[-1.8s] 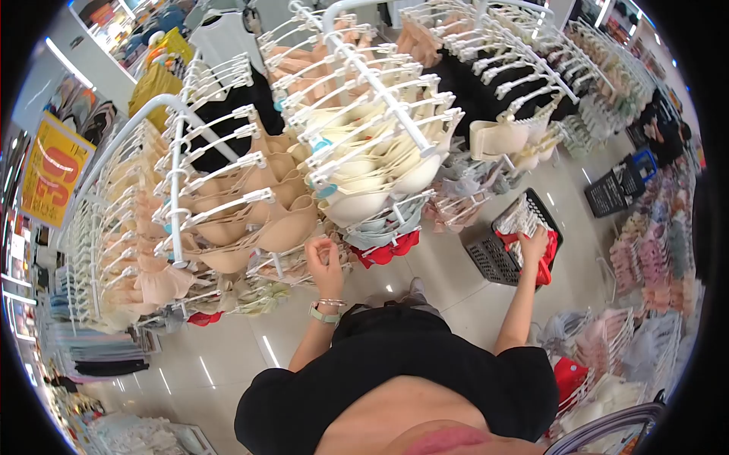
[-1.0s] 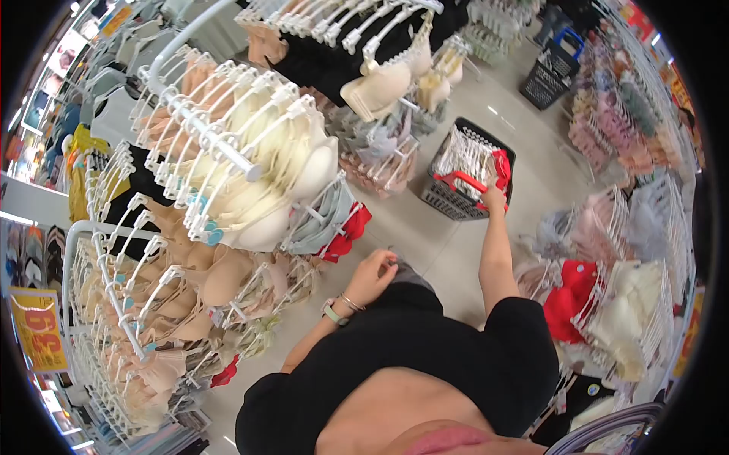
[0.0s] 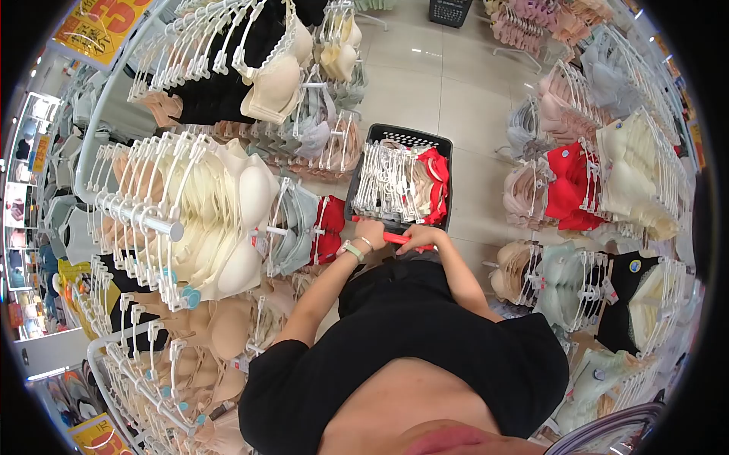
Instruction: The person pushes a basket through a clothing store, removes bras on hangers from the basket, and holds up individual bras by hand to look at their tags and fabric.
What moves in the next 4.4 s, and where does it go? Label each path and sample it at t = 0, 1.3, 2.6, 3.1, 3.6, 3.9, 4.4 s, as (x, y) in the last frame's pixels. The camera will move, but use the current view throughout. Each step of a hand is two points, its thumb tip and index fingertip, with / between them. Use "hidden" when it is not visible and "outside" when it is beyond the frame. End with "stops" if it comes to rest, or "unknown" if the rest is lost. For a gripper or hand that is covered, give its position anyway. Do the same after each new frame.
black shopping basket with red handle: (401, 185) (407, 133) (400, 127) (398, 127) (399, 127) (403, 128) (407, 130)
bunch of red and beige bras on white hangers: (426, 185) (426, 185) (419, 179) (420, 182) (420, 181) (417, 175) (424, 162)
left hand: (386, 241)/(382, 231) (398, 208)/(394, 206) (398, 203)/(393, 201) stops
right hand: (400, 253)/(411, 249) (418, 171)/(423, 165) (398, 163)/(398, 163) (386, 166)/(399, 157) (397, 163)/(402, 156) (405, 158)/(404, 155) (427, 138)/(425, 139)

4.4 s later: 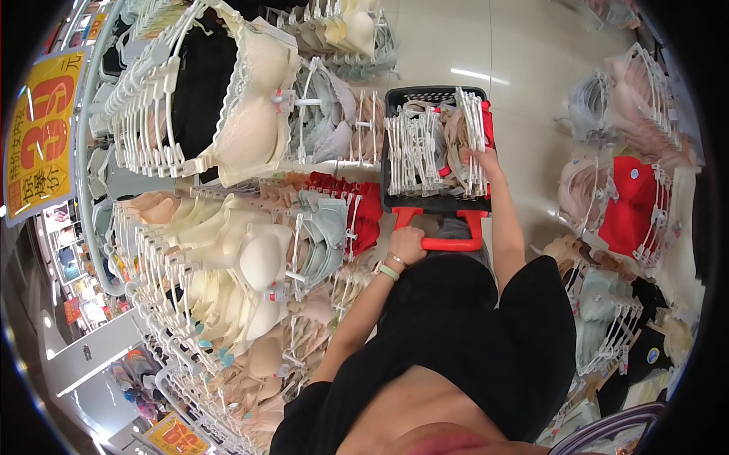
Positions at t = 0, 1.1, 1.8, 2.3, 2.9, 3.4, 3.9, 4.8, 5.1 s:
black shopping basket with red handle: (439, 155) (421, 192) (421, 192) (421, 192) (458, 223) (461, 231) (465, 248) (495, 252) (502, 272)
bunch of red and beige bras on white hangers: (472, 142) (314, 341) (352, 308) (376, 345) (421, 441) (441, 454) outside (440, 445) (443, 447)
left hand: (422, 246)/(418, 241) (394, 280)/(412, 277) (522, 257)/(535, 262) (514, 366)/(519, 362) (472, 450)/(478, 444) (450, 450)/(456, 445) (436, 453)/(441, 449) (428, 438)/(436, 433) (424, 438)/(433, 435)
right hand: (468, 151)/(465, 150) (378, 370)/(367, 363) (418, 355)/(402, 345) (478, 278)/(476, 257) (468, 273)/(476, 270) (445, 268)/(451, 266) (424, 288)/(431, 278) (510, 270)/(516, 260) (496, 281)/(500, 273)

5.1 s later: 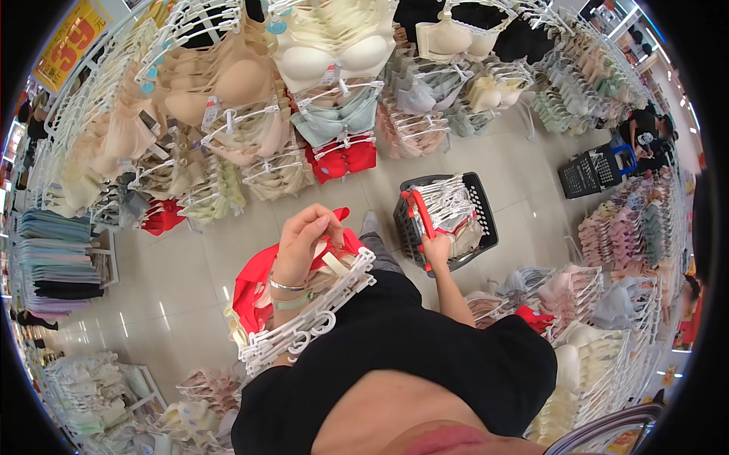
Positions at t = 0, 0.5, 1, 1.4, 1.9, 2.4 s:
bunch of red and beige bras on white hangers: (294, 292) (289, 309) (287, 315) (289, 315) (279, 327) (277, 333)
left hand: (324, 217)/(337, 225) (311, 228)/(324, 236) (314, 230)/(325, 238) (320, 224)/(332, 234) (290, 232)/(304, 238) (287, 228)/(298, 234)
right hand: (426, 235)/(430, 237) (454, 229)/(457, 229) (475, 205)/(481, 203) outside outside (334, 319)/(322, 309)

